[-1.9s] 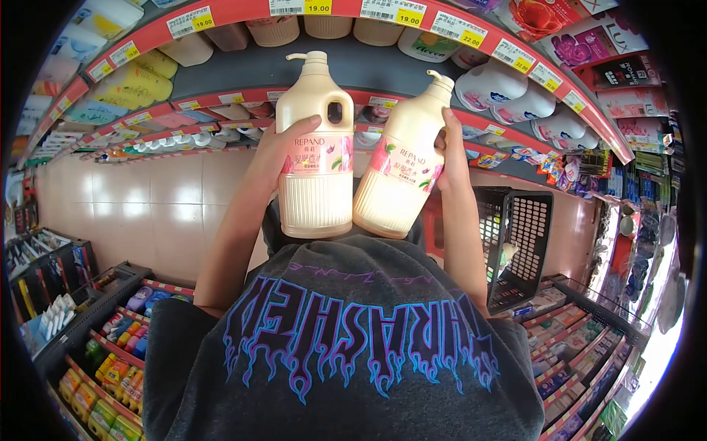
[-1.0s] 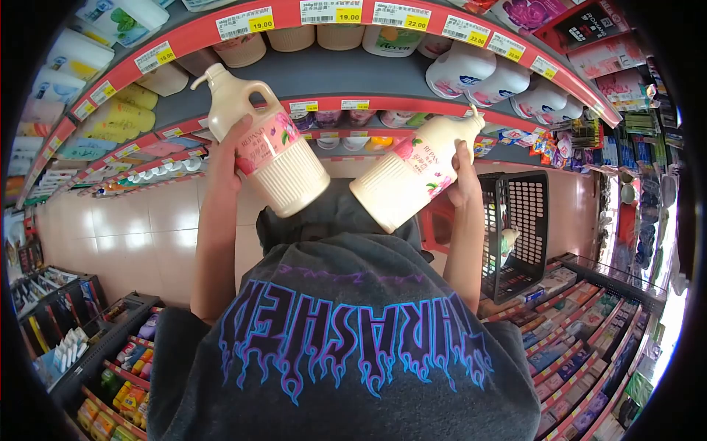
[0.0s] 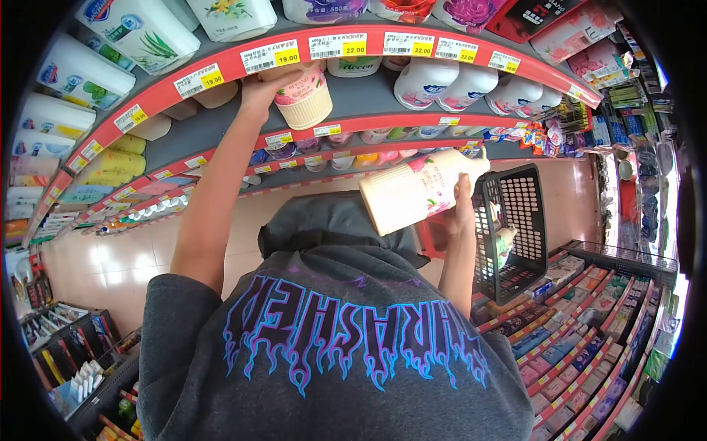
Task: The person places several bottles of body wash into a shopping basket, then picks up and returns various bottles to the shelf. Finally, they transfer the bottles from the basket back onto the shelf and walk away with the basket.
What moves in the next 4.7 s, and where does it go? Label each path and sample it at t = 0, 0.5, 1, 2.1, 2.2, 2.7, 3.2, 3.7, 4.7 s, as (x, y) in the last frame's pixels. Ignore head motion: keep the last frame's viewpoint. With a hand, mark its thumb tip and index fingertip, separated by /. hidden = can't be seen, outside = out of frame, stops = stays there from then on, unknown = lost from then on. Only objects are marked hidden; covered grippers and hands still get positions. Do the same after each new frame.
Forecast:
cream pump bottle with pink label: (300, 95) (308, 81) (295, 86) hidden hidden hidden hidden hidden hidden
cream pump bottle with pink label: (423, 189) (402, 150) (330, 103) (319, 91) (315, 89) (312, 92) (316, 84) stops
left hand: (298, 75)/(274, 60) (319, 69)/(311, 56) (300, 76)/(297, 55) (321, 118)/(297, 81) (316, 113)/(292, 74) (306, 120)/(289, 87) (274, 156)/(263, 137) (292, 232)/(289, 219) (497, 243)/(500, 237)
right hand: (465, 175)/(442, 173) (399, 168)/(411, 142) (332, 134)/(332, 87) (328, 94)/(328, 65) (319, 88)/(324, 61) (326, 71)/(332, 53) (366, 153)/(386, 139) (394, 311)/(398, 308) (491, 289)/(490, 286)

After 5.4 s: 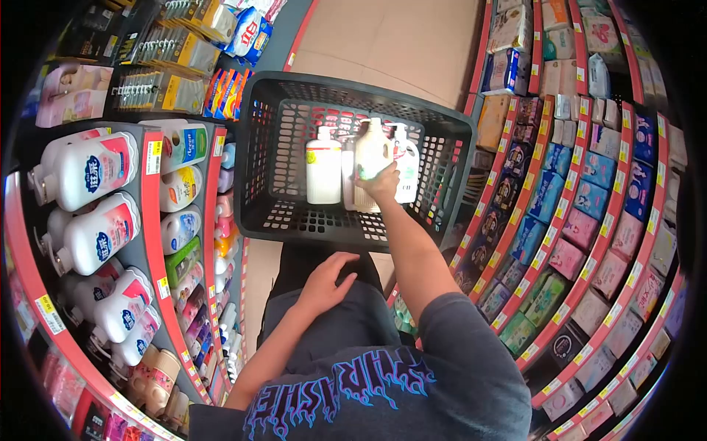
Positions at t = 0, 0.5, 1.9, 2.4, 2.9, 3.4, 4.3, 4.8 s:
cream pump bottle with green label: (372, 160) (371, 189) (228, 406) (201, 417) (182, 410) (175, 400) (167, 382) (169, 392)
left hand: (354, 275)/(356, 257) (352, 224)/(337, 212) (229, 412)/(228, 396) (206, 422)/(198, 411) (184, 408)/(174, 406) (179, 399)/(167, 399) (177, 387)/(164, 385) (281, 366)/(277, 360)
right hand: (356, 180)/(394, 166) (361, 196)/(377, 185) (204, 403)/(208, 390) (182, 417)/(182, 408) (170, 416)/(166, 411) (163, 408)/(158, 404) (236, 410)/(228, 411) (425, 322)/(431, 313)

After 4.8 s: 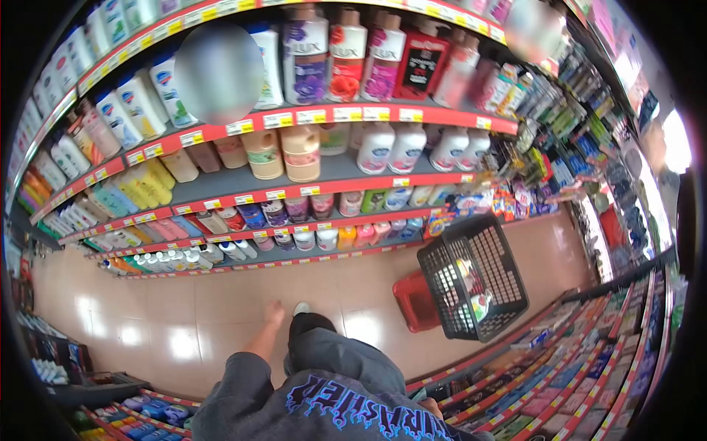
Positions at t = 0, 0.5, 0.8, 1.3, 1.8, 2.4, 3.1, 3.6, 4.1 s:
white Accen pump bottle with green label: (478, 305) (478, 305) (478, 305) (478, 305) (475, 309) (469, 306) (505, 265) (461, 237) (413, 232)
left hand: (280, 306)/(279, 301) (312, 336)/(311, 335) (357, 264)/(354, 262) (440, 266)/(442, 263) (463, 276)/(465, 275) (463, 276)/(463, 275) (499, 284)/(499, 250) (468, 263)/(462, 251) (419, 260)/(424, 246)
right hand: (415, 402)/(420, 402) (423, 360)/(424, 355) (440, 350)/(440, 347) (479, 330)/(480, 327) (487, 302)/(491, 307) (482, 299)/(480, 305) (516, 265)/(515, 265) (510, 221)/(499, 219) (470, 230)/(463, 223)

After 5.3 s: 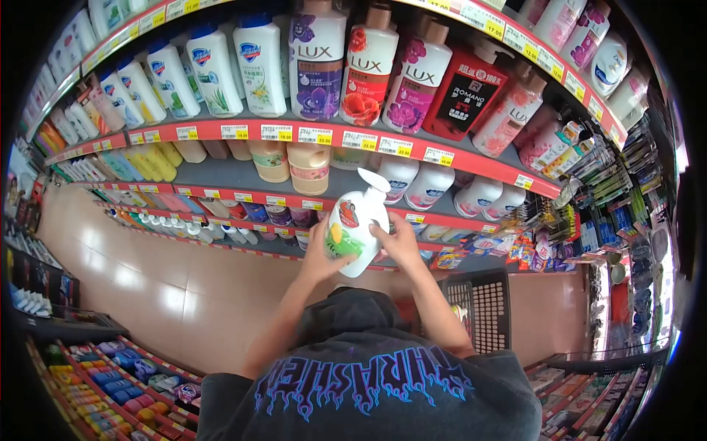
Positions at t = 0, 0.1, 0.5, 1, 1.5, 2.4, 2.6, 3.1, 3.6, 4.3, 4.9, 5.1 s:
white Accen pump bottle with green label: (356, 228) (359, 219) (353, 196) (354, 176) (351, 172) (354, 170) (355, 169) (353, 168) (351, 174) (361, 186) (341, 227) (296, 249)
left hand: (353, 257)/(328, 217) (349, 233)/(339, 212) (348, 213)/(338, 198) (355, 198)/(338, 181) (338, 232)/(329, 222) (280, 285)/(278, 278) (273, 286)/(272, 280) (264, 300)/(262, 294) (278, 312)/(277, 305) (295, 300)/(292, 295) (302, 276)/(297, 262) (292, 270)/(289, 252)
right hand: (371, 227)/(376, 216) (373, 209)/(377, 202) (366, 177)/(371, 175) (362, 159)/(366, 147) (356, 160)/(354, 138) (369, 158)/(374, 153) (371, 160)/(377, 156) (367, 169)/(374, 154) (366, 180)/(374, 170) (381, 193)/(384, 182) (359, 217)/(364, 208) (310, 236)/(314, 227)

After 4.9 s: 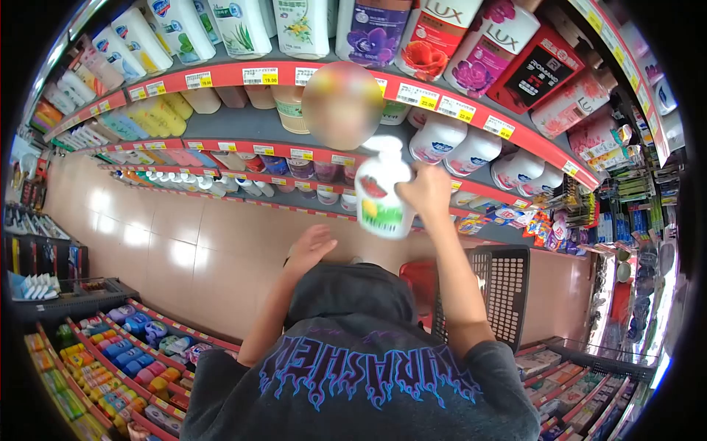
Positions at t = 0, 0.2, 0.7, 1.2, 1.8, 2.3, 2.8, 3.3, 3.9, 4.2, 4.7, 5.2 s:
white Accen pump bottle with green label: (384, 192) (329, 214) (244, 186) (225, 187) (218, 195) (233, 193) (226, 129) (237, 106) (254, 106) (263, 103) stops
left hand: (333, 243)/(326, 226) (324, 238)/(319, 215) (240, 196)/(244, 191) (203, 181)/(224, 191) (197, 188)/(219, 199) (223, 204)/(229, 197) (225, 149)/(221, 125) (238, 110)/(226, 91) (249, 102)/(238, 88) (260, 96)/(248, 80) (256, 123)/(244, 103) (254, 165)/(247, 151)
right hand: (407, 183)/(412, 173) (349, 202)/(354, 191) (273, 166)/(280, 164) (243, 167)/(254, 167) (231, 177)/(247, 176) (237, 183)/(267, 165) (226, 143)/(238, 118) (242, 111)/(252, 90) (350, 154)/(345, 149) (391, 128)/(403, 113) (399, 90)/(413, 79) (369, 105)/(389, 90)

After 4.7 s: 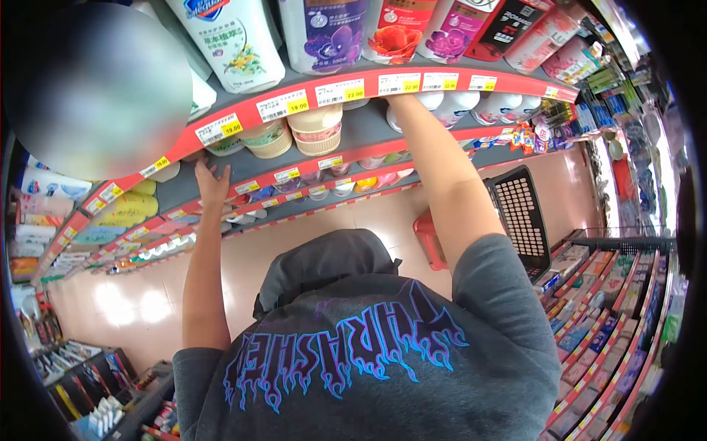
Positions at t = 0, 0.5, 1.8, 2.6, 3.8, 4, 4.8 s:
white Accen pump bottle with green label: (356, 104) (360, 108) (283, 223) (204, 172) (223, 155) stops
left hand: (227, 167)/(204, 153) (247, 211)/(233, 200) (282, 253)/(259, 211) (209, 193)/(185, 175) (225, 166)/(206, 142) (220, 182)/(191, 172) (437, 234)/(441, 221)
right hand: (359, 72)/(368, 54) (338, 102)/(351, 78) (273, 247)/(276, 205) (207, 193)/(194, 159) (225, 166)/(220, 146) (282, 218)/(274, 192) (482, 284)/(489, 278)

